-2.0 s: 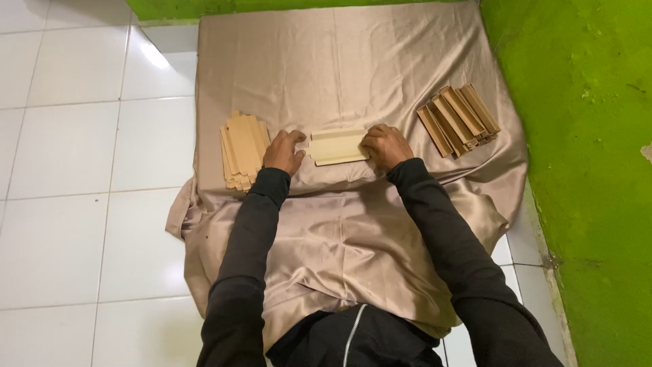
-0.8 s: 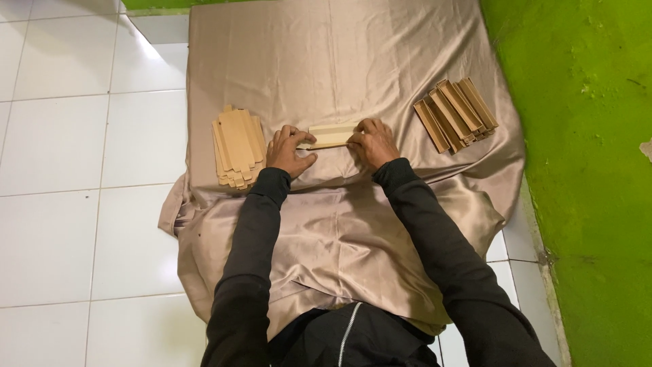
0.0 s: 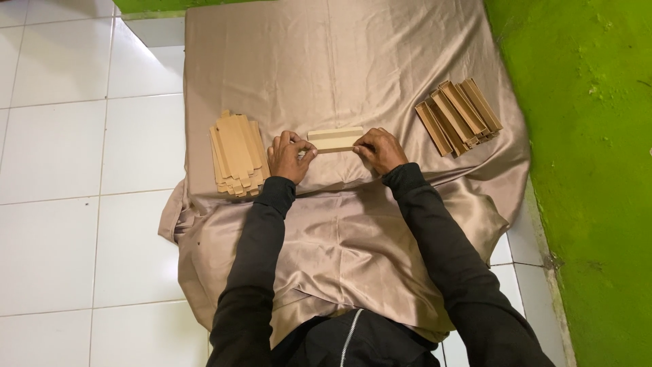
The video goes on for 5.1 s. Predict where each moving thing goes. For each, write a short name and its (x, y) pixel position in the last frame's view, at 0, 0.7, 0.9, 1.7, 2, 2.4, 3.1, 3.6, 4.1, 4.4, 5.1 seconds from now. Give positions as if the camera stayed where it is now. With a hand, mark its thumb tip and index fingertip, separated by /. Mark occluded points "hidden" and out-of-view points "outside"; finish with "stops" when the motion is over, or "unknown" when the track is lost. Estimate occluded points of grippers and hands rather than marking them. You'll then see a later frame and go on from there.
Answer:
brown cardboard box blank: (335, 141) (330, 142) (331, 140) (333, 145) (335, 147) (340, 147) (343, 146) (343, 147) (342, 146) (340, 143) (324, 153)
left hand: (314, 153)/(312, 153) (317, 159)/(308, 139) (310, 146)/(302, 127) (322, 149)/(319, 145) (326, 150)/(325, 146) (323, 151)/(319, 147) (341, 147)/(339, 144) (340, 146)/(337, 144) (341, 146)/(337, 144) (341, 145)/(335, 145) (317, 137)/(287, 126)
right hand: (356, 148)/(355, 146) (359, 148)/(358, 129) (362, 144)/(351, 123) (348, 147)/(351, 146) (349, 148)/(350, 145) (363, 153)/(363, 142) (363, 143)/(361, 139) (366, 145)/(371, 143) (356, 140)/(363, 132) (359, 134)/(356, 127) (352, 156)/(354, 140)

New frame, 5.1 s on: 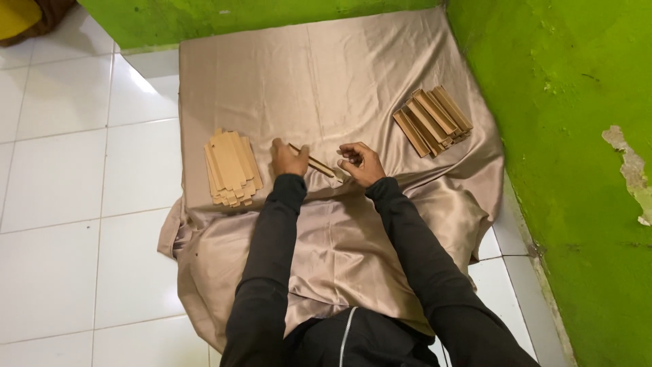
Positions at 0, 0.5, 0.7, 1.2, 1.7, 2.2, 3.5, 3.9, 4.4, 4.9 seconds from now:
left hand: (306, 148)/(279, 140) (313, 161)/(309, 153) (316, 159)/(307, 150) (320, 166)/(314, 160) (319, 165)/(315, 159) (319, 168)/(317, 160) (285, 165)/(283, 151) (292, 164)/(290, 160) (292, 168)/(295, 160) (302, 168)/(302, 164)
right hand: (340, 163)/(340, 149) (343, 169)/(342, 161) (342, 164)/(342, 145) (337, 159)/(336, 158) (333, 153)/(333, 140) (326, 158)/(331, 145) (333, 164)/(330, 151) (332, 164)/(329, 151) (330, 166)/(327, 151) (328, 163)/(325, 157)

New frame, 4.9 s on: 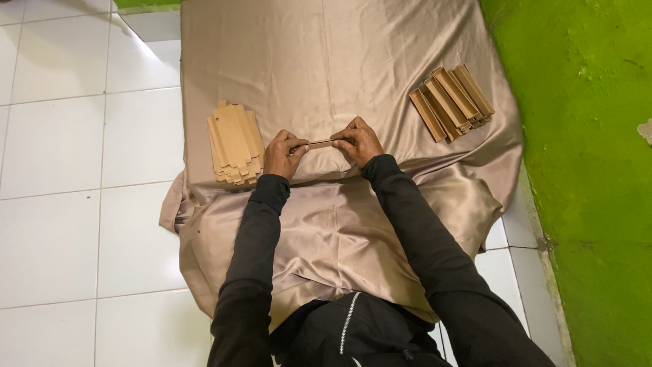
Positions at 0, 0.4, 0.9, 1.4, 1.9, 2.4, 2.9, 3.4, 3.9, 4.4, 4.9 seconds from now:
brown cardboard box blank: (319, 144) (322, 139) (467, 82) stops
brown cardboard box blank: (234, 136) (234, 136) (234, 136) (234, 136) (230, 134) (239, 122) (325, 137) (322, 139) (324, 133) (319, 137) (319, 143)
left hand: (306, 147)/(307, 142) (310, 153)/(300, 131) (316, 155)/(303, 137) (273, 142)/(258, 132) (244, 149)/(243, 150) (243, 130)/(236, 133) (307, 131)/(298, 120) (315, 148)/(311, 143) (305, 135)/(303, 130) (301, 135)/(296, 116) (303, 140)/(303, 137)
right hand: (334, 143)/(331, 136) (343, 145)/(341, 132) (473, 102)/(484, 95) (383, 153)/(384, 148) (377, 153)/(376, 152) (377, 152)/(376, 151) (371, 156)/(379, 146) (335, 138)/(333, 127) (344, 126)/(347, 111) (340, 130)/(338, 117) (334, 132)/(335, 131)

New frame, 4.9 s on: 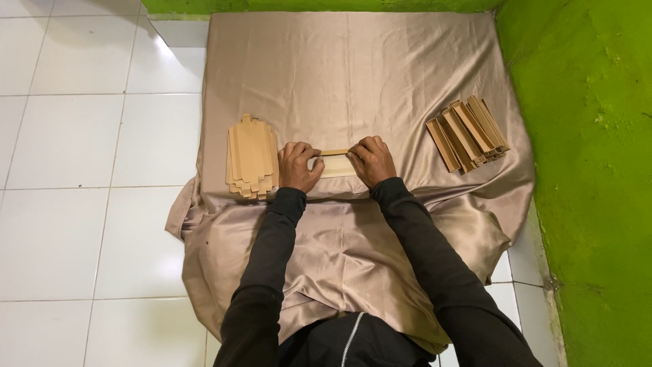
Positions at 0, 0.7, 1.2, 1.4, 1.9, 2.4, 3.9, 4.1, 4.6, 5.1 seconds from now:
left hand: (319, 159)/(319, 156) (324, 153)/(324, 148) (315, 152)/(318, 147) (310, 152)/(314, 145) (318, 162)/(316, 142) (319, 164)/(319, 157) (319, 157)/(318, 143) (313, 156)/(317, 153) (316, 165)/(320, 154) (324, 168)/(321, 165)
right hand: (350, 154)/(351, 153) (333, 154)/(336, 148) (358, 154)/(358, 141) (360, 155)/(356, 142) (353, 149)/(353, 144) (350, 160)/(352, 156) (362, 152)/(371, 153) (360, 151)/(367, 148) (359, 172)/(360, 156) (358, 163)/(362, 160)

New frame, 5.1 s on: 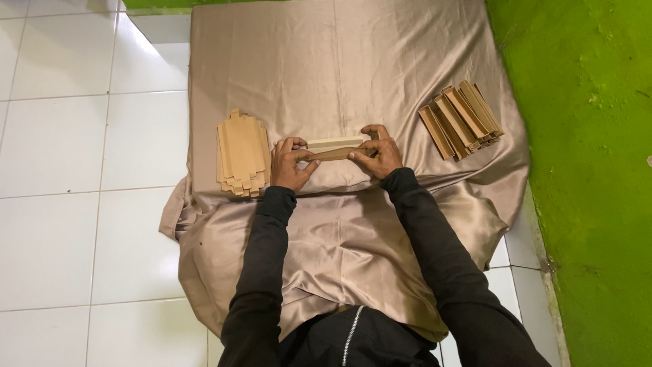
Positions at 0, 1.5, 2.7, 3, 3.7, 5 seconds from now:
left hand: (317, 162)/(313, 159) (323, 158)/(317, 160) (340, 177)/(329, 155) (342, 179)/(330, 154) (342, 184)/(328, 163) (323, 178)/(327, 153)
right hand: (351, 155)/(355, 152) (353, 153)/(353, 150) (341, 170)/(336, 157) (345, 167)/(336, 156) (338, 168)/(330, 153) (338, 178)/(336, 155)

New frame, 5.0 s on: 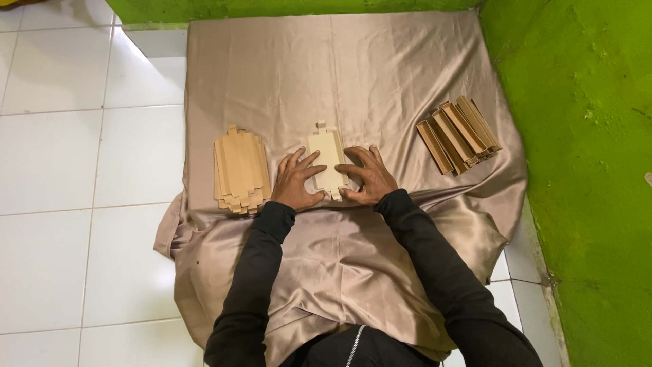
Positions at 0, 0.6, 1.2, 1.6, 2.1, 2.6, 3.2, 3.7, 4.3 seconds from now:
left hand: (323, 193)/(327, 168) (328, 197)/(327, 166) (330, 184)/(319, 143) (331, 188)/(321, 134) stops
right hand: (338, 194)/(336, 171) (339, 186)/(338, 171) (338, 182)/(336, 134) (336, 185)/(331, 128) (335, 186)/(332, 134) (334, 184)/(326, 136) (338, 139)/(332, 123) (332, 139)/(332, 136) (331, 144)/(330, 145)

